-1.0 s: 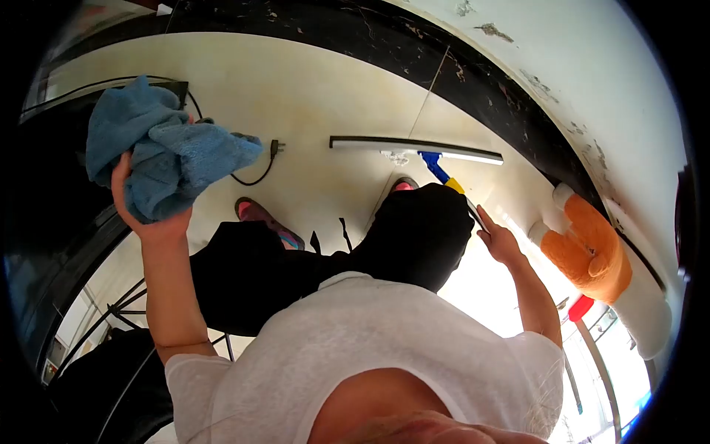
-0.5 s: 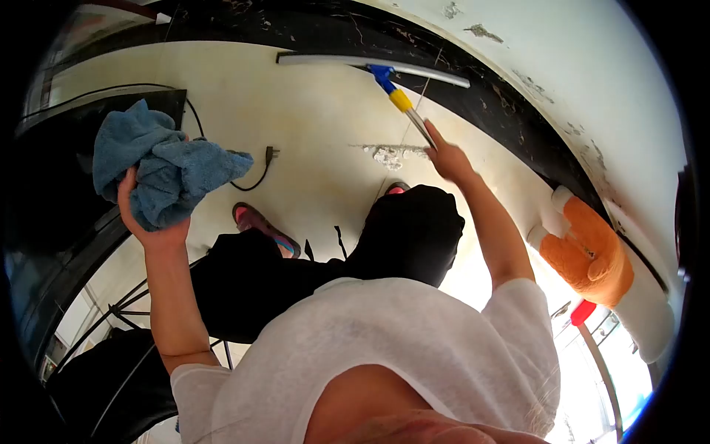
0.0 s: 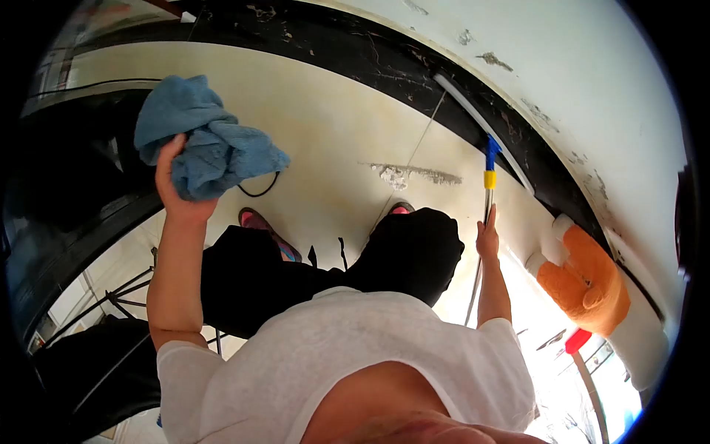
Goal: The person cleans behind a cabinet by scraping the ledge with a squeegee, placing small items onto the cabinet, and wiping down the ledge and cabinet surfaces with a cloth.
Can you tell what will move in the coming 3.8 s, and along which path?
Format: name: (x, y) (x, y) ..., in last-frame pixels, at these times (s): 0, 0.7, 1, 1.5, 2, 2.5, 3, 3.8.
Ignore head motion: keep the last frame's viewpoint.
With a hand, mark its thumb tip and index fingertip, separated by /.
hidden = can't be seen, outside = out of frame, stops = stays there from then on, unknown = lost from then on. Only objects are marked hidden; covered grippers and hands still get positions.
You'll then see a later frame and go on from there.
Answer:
blue cloth: (205, 138) (226, 136) (224, 144) (235, 141) (292, 144) (437, 133) (414, 82) (340, 38)
squeegee with blue and yellow neck: (491, 153) (458, 133) (455, 150) (473, 147) (495, 154) stops
left hand: (176, 137)/(197, 116) (196, 139)/(217, 121) (194, 144)/(215, 124) (209, 136)/(227, 118) (274, 135)/(286, 127) (429, 124)/(431, 122) (271, 184)/(283, 155) (122, 348)/(134, 340)
right hand: (479, 223)/(495, 206) (460, 213)/(474, 188) (469, 229)/(479, 202) (473, 220)/(486, 197) (473, 221)/(491, 203) (446, 142)/(440, 112) (440, 71)/(416, 65) (535, 209)/(506, 192)

